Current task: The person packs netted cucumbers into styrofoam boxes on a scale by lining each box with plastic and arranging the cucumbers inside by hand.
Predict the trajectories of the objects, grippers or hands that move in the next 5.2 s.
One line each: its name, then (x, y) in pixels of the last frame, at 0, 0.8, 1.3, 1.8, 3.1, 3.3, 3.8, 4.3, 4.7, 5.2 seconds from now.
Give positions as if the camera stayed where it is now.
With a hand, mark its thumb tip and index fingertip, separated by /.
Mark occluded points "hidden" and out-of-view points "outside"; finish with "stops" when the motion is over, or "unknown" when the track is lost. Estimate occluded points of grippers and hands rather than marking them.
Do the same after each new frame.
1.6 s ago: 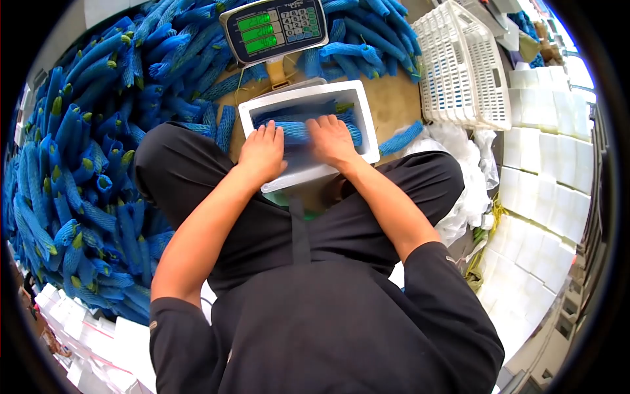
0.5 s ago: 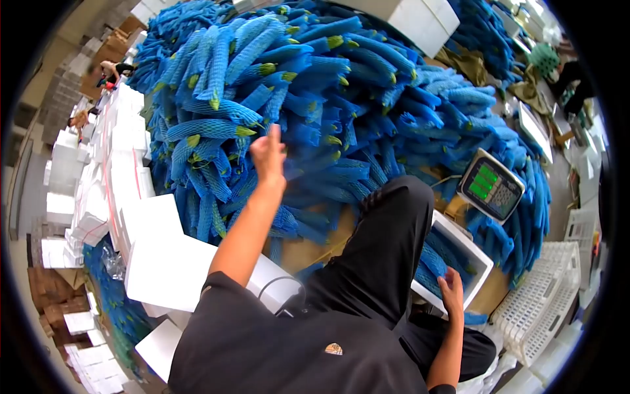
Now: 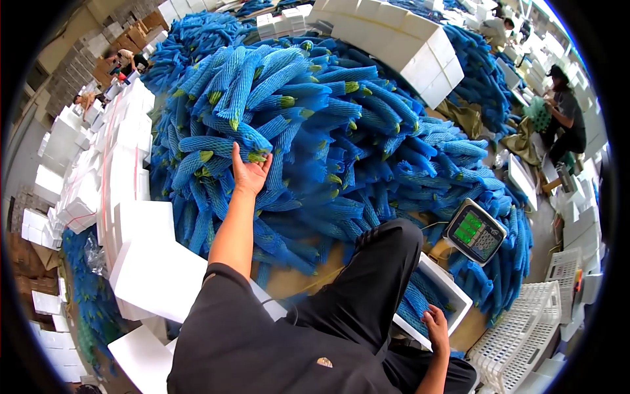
blue-netted cucumber: (241, 132) (319, 200) (458, 289) (445, 296) (432, 288) stops
long blue-netted cucumber: (217, 147) (284, 197) (404, 233) (403, 227) (437, 371) (441, 364) stops
blue-netted cucumber: hidden hidden hidden hidden (486, 286) (486, 286) (485, 279) (474, 278) (473, 277) (472, 301)
blue-netted cucumber: hidden hidden hidden hidden hidden hidden hidden (489, 300) (481, 312) (482, 332)
left hand: (233, 143)/(257, 143) (331, 262)/(334, 242) (382, 293)/(384, 280) (387, 296)/(386, 280) (429, 272)/(440, 267) (436, 278)/(441, 275) (445, 276)/(445, 277) (442, 268)/(442, 267) (440, 271)/(440, 272) (442, 274)/(444, 274)
right hand: (426, 314)/(429, 306) (402, 278)/(409, 251) (456, 299)/(462, 290) (447, 296)/(448, 292) (451, 374)/(450, 376) (467, 356)/(465, 357) (483, 298)/(494, 286) (474, 287)/(481, 278) (474, 287)/(477, 281) (478, 318)/(476, 311)

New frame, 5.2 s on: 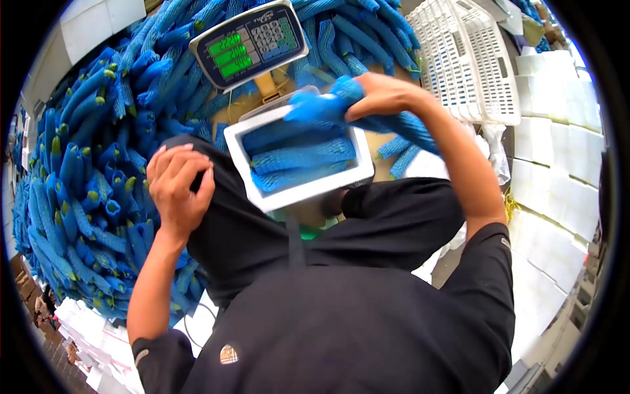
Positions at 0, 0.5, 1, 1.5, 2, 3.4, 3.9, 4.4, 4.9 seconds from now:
blue-netted cucumber: (320, 108) (304, 165) (297, 160) (292, 159) hidden hidden hidden hidden hidden
blue-netted cucumber: (389, 118) (352, 151) (369, 131) (291, 130) (291, 143) stops
blue-netted cucumber: hidden hidden hidden hidden hidden hidden (356, 64) (367, 64) (318, 125)
blue-netted cucumber: hidden hidden hidden hidden hidden hidden hidden (360, 87) (311, 146)
curved blue-netted cucumber: hidden hidden hidden hidden hidden hidden hidden (351, 66) (259, 108)
left hand: (207, 168)/(206, 167) (286, 199)/(281, 170) (314, 185)/(325, 164) (304, 188)/(307, 164) (286, 175)/(267, 145) (194, 146)/(185, 133) (193, 138)/(188, 128) (197, 136)/(190, 123) (275, 118)/(292, 121)
right hand: (351, 119)/(348, 107) (324, 141)/(321, 125) (347, 143)/(354, 115) (295, 155)/(292, 125) (310, 156)/(309, 136) (372, 91)/(382, 80) (343, 77)/(354, 54) (379, 91)/(386, 86) (334, 211)/(345, 120)

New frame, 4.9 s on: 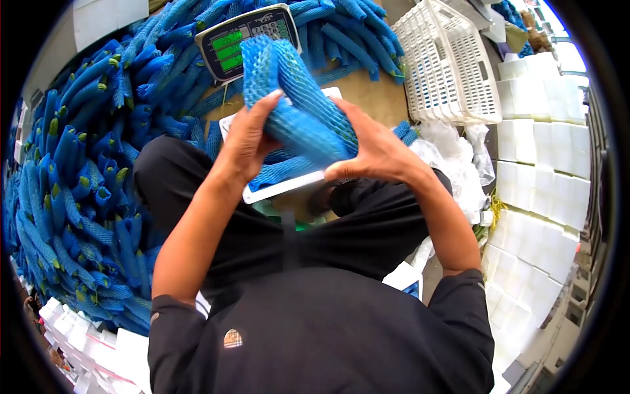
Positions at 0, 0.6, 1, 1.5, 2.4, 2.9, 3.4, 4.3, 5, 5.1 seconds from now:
blue-netted cucumber: (313, 98) (274, 149) (256, 150) (256, 150) hidden hidden hidden hidden hidden hidden
blue-netted cucumber: (302, 135) (209, 195) (296, 192) (289, 134) stops
curved blue-netted cucumber: (262, 84) (155, 134) (287, 135) (326, 102) (282, 127) (280, 126) (327, 85) (358, 117) stops
left hand: (275, 91)/(288, 101) (163, 167)/(176, 151) (275, 192)/(268, 154) (271, 192)/(272, 147) (283, 173)/(284, 150) (284, 177)/(284, 155) (166, 152)/(160, 131) (173, 135)/(177, 122) (170, 132)/(178, 118) (170, 132)/(179, 117)
right hand: (328, 176)/(337, 99) (305, 155)/(300, 130) (276, 185)/(279, 158) (330, 141)/(335, 118) (316, 130)/(314, 111) (290, 140)/(281, 121) (347, 109)/(348, 90) (353, 84)/(353, 79) (345, 4)/outside (352, 12)/(358, 5)

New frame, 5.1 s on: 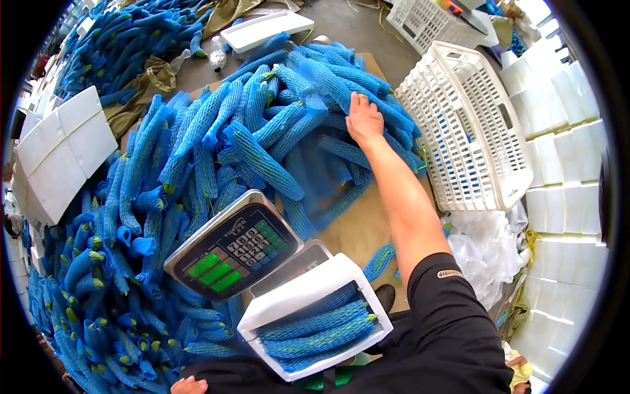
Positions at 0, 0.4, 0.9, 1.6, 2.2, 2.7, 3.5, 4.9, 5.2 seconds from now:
blue-netted cucumber: (333, 87) (340, 123) (356, 191) hidden hidden hidden hidden hidden hidden
left hand: outside/(204, 384) (204, 392)/(207, 383) outside/(211, 391) outside outside outside outside outside outside
right hand: (351, 111)/(356, 95) (340, 163)/(341, 160) (369, 235)/(367, 234) (411, 262)/(407, 252) (430, 294)/(424, 279) (426, 292)/(423, 275) (438, 306)/(434, 285) (435, 307)/(435, 287) (436, 296)/(434, 278)

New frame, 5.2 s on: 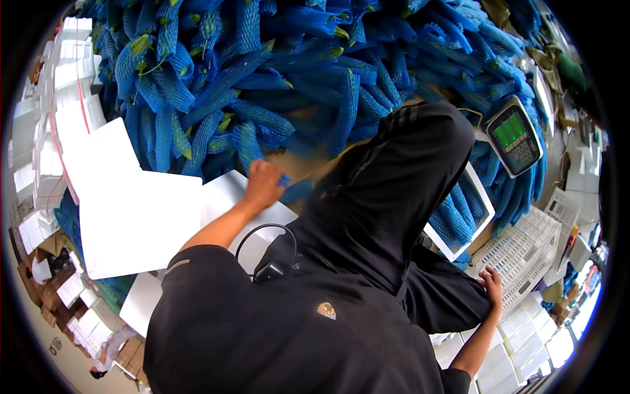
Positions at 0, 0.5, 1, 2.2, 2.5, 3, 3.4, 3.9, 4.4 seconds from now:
blue-netted cucumber: (254, 156) (289, 180) (289, 180) hidden hidden hidden hidden hidden hidden
blue-netted cucumber: (264, 119) (267, 131) (305, 137) (484, 210) (479, 207) (484, 210) (482, 210) (477, 202) (478, 203)
left hand: (282, 184)/(283, 173) (277, 135)/(283, 123) (302, 126)/(295, 118) (503, 179)/(516, 166) (504, 185)/(517, 173) (469, 212)/(487, 199) (459, 208)/(481, 198) (457, 203)/(475, 191) (458, 207)/(477, 195)
right hand: (486, 273)/(486, 266) (487, 269)/(488, 263) (491, 266)/(492, 261) (496, 233)/(506, 227) (487, 236)/(497, 231) (478, 219)/(488, 214) (483, 214)/(493, 211) (477, 209)/(491, 204) (477, 210)/(490, 204)

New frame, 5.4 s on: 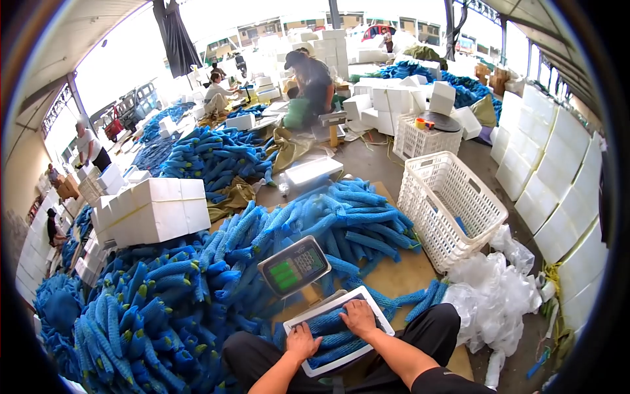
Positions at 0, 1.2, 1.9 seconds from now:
left hand: (320, 339)/(303, 323) (298, 330)/(299, 329) (296, 325)/(298, 325)

